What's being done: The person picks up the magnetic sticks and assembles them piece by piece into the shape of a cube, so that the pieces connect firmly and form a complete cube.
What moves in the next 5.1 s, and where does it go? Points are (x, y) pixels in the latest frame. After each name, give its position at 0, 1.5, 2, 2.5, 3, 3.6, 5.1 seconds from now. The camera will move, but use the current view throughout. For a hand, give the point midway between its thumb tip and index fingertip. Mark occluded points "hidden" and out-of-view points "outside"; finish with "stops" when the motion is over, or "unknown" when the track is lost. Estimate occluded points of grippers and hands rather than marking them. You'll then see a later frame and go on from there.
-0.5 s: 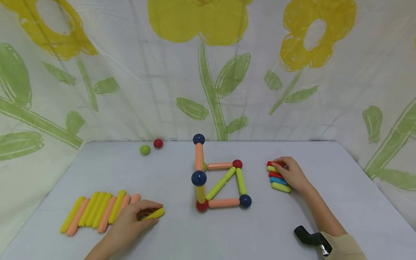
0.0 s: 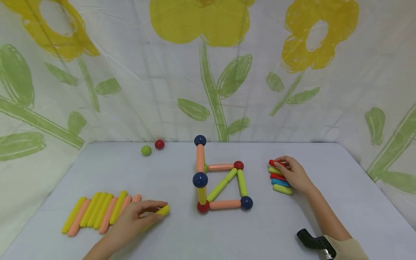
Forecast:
long yellow magnetic stick: (157, 214) (206, 207) (214, 225) (206, 212) (178, 178) (188, 180) hidden
short red magnetic stick: (278, 163) (234, 193) (230, 196) (210, 179) (168, 148) (179, 156) hidden
left hand: (163, 210) (214, 204) (218, 213) (205, 198) (174, 169) (181, 171) (197, 174)
right hand: (272, 163) (227, 195) (227, 192) (233, 181) (238, 178) stops

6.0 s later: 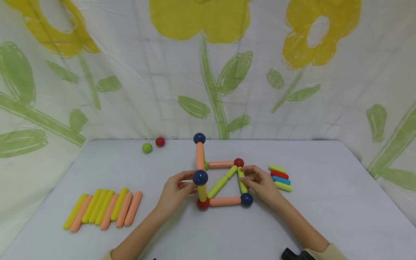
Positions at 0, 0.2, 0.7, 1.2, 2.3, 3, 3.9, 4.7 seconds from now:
magnetic stick-and-ball cube frame: (219, 176) (219, 176) (219, 176) (220, 176) (214, 166) stops
left hand: (195, 178) (194, 186) (194, 206) (197, 198) (189, 166) (191, 159) stops
right hand: (238, 175) (239, 173) (239, 162) (237, 163) (238, 180) (234, 168) (230, 136) (230, 150)

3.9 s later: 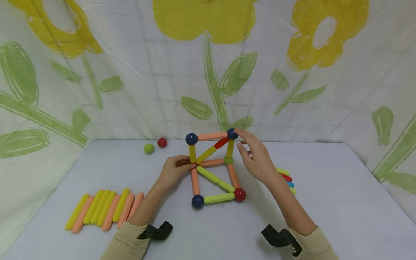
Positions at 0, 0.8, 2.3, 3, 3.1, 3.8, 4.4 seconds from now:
long peach magnetic stick: (136, 206) (136, 206) (145, 206) (153, 210) (159, 206) (195, 184) (195, 180)
left hand: (191, 162) (192, 159) (150, 196) (159, 206) (164, 202) (192, 180) (188, 168)
right hand: (233, 138) (233, 151) (230, 158) stops

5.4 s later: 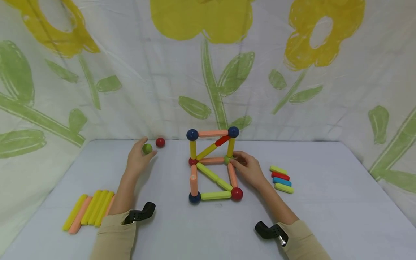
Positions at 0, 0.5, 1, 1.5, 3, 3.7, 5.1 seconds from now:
light green magnetic ball: (148, 149) (149, 151) (150, 151) (162, 144) (192, 170) stops
long peach magnetic stick: (123, 208) (123, 208) (123, 208) (123, 208) (123, 208) (123, 208) (133, 216)
left hand: (147, 144) (149, 150) (150, 149) (162, 144) (182, 171) (141, 186) (143, 207)

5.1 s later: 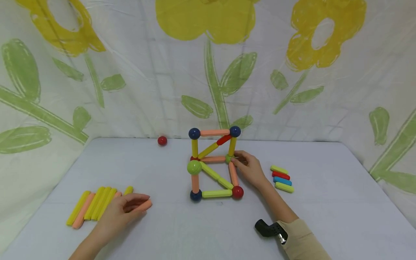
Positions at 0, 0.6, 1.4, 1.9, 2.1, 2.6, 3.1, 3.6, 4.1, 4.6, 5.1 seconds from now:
long peach magnetic stick: (139, 209) (143, 208) (164, 163) (179, 147) (183, 148) (190, 147) (194, 149) stops
left hand: (146, 204) (148, 201) (160, 151) (172, 137) (176, 138) (183, 141) (187, 145) (187, 145) (169, 152) (135, 170) (129, 181)

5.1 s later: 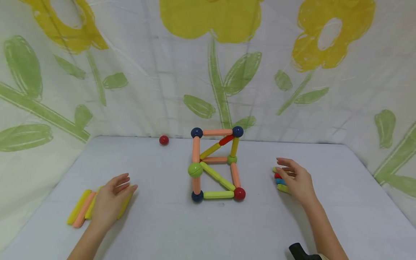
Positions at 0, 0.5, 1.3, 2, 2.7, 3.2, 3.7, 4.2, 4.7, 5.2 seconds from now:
long yellow magnetic stick: (124, 207) (139, 198) (148, 201) (156, 188) (173, 178) (201, 180) (211, 182) (220, 193) (215, 185) (182, 156)
short light green magnetic stick: (276, 170) (282, 170) (283, 171) (287, 168) (276, 155) (260, 161) (245, 175) (243, 173) (217, 153) (172, 127)
left hand: (130, 180) (144, 194) (153, 199) (161, 182) (181, 175) (210, 179) (218, 183) (226, 190) (212, 173) (174, 144)
right hand: (275, 163) (281, 169) (281, 171) (284, 167) (273, 154) (256, 160) (240, 175) (240, 170) (234, 167) (234, 176)

